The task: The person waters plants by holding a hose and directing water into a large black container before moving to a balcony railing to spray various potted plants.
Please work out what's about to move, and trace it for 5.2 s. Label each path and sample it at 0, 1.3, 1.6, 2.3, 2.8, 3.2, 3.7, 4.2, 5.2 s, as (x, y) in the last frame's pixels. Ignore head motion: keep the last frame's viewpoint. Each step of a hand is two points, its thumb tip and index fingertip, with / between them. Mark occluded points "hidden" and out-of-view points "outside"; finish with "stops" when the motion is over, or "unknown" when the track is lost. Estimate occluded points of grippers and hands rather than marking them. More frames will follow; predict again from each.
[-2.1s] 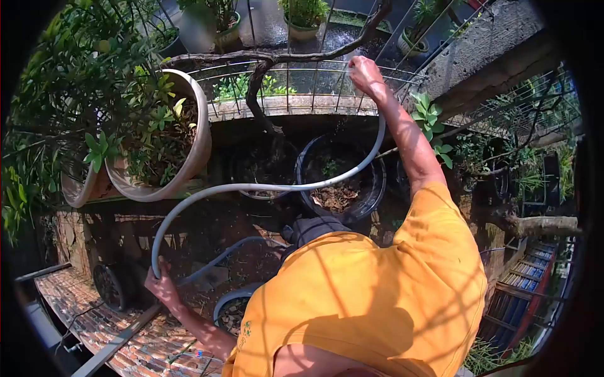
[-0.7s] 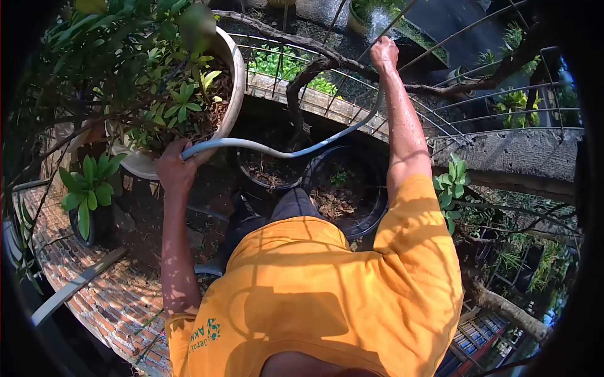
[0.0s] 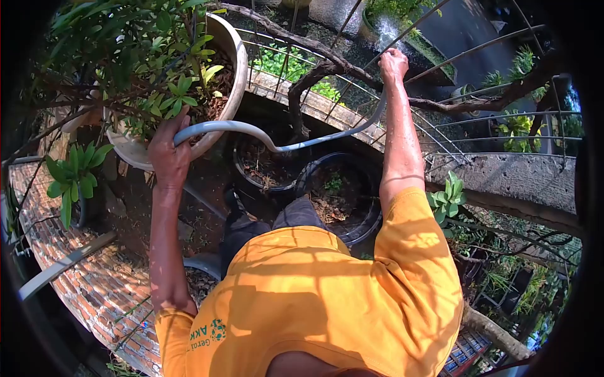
gray garden hose: (265, 139) (326, 126) (327, 125) (320, 123) (316, 116) (317, 120) (314, 122) stops
left hand: (188, 121)/(189, 106) (290, 31)/(298, 28) (288, 30)/(287, 28) (292, 28)/(294, 27) (297, 26)/(303, 25) (295, 28)/(290, 27) stops

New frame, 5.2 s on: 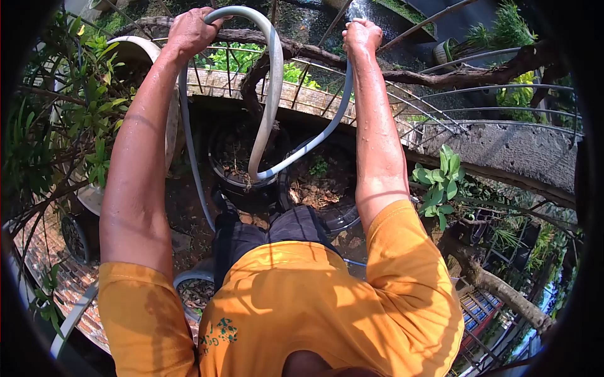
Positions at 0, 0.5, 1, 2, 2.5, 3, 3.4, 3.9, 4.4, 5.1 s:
gray garden hose: (267, 123) (265, 121) (264, 121) (263, 123) (269, 114) (273, 100) (270, 101) (272, 102) (271, 101) (287, 99)
right hand: (349, 22)/(350, 19) (349, 22)/(352, 19) (347, 24)/(346, 21) (352, 24)/(352, 21) (353, 19)/(354, 15) (347, 18)/(348, 11) (345, 19)/(349, 12) (350, 19)/(352, 13) (344, 26)/(347, 19) (449, 103)/(452, 100)

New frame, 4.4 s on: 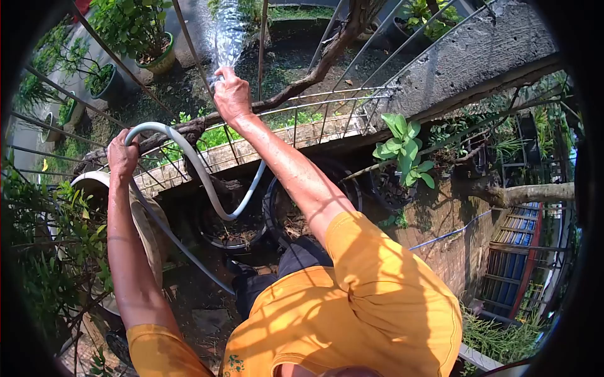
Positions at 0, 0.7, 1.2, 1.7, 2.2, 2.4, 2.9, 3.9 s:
gray garden hose: (204, 176) (211, 169) (218, 159) (220, 151) (223, 143) stops
right hand: (221, 83)/(220, 76) (354, 78)/(356, 74) (354, 68)/(356, 63) (348, 71)/(352, 66) (354, 67)/(358, 62) stops

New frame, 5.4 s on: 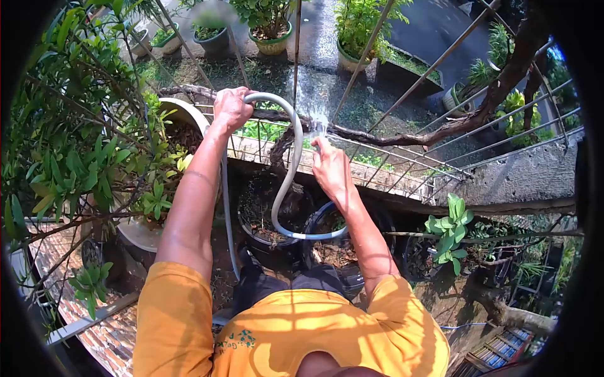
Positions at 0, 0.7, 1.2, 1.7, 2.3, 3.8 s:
gray garden hose: (289, 179) (301, 157) (303, 164) (304, 173) (308, 174) (304, 176)
right hand: (321, 152)/(318, 145) (304, 84)/(304, 78) (301, 75)/(300, 70) (307, 80)/(306, 76) (302, 81)/(300, 77) (302, 83)/(301, 79)

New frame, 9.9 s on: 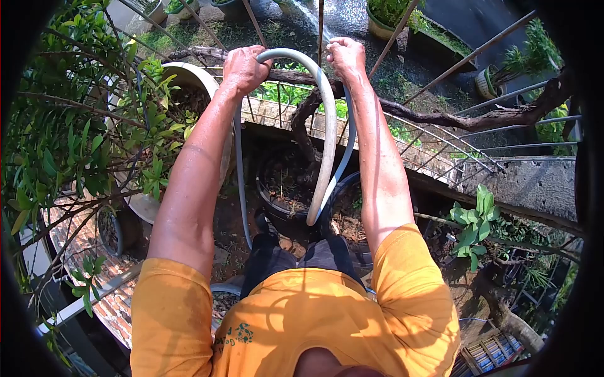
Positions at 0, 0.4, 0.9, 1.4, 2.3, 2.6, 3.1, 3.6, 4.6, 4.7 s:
gray garden hose: (328, 158) (328, 159) (343, 149) (342, 145) (335, 139) (338, 140) (335, 131) (340, 137) (338, 138) (344, 138)
right hand: (332, 47)/(328, 45) (332, 46)/(328, 44) (318, 47)/(314, 47) (313, 51)/(313, 47) (325, 47)/(323, 38) (324, 46)/(321, 38) (324, 34)/(322, 26) (321, 27)/(316, 20) (307, 29)/(308, 23) (309, 30)/(309, 25)

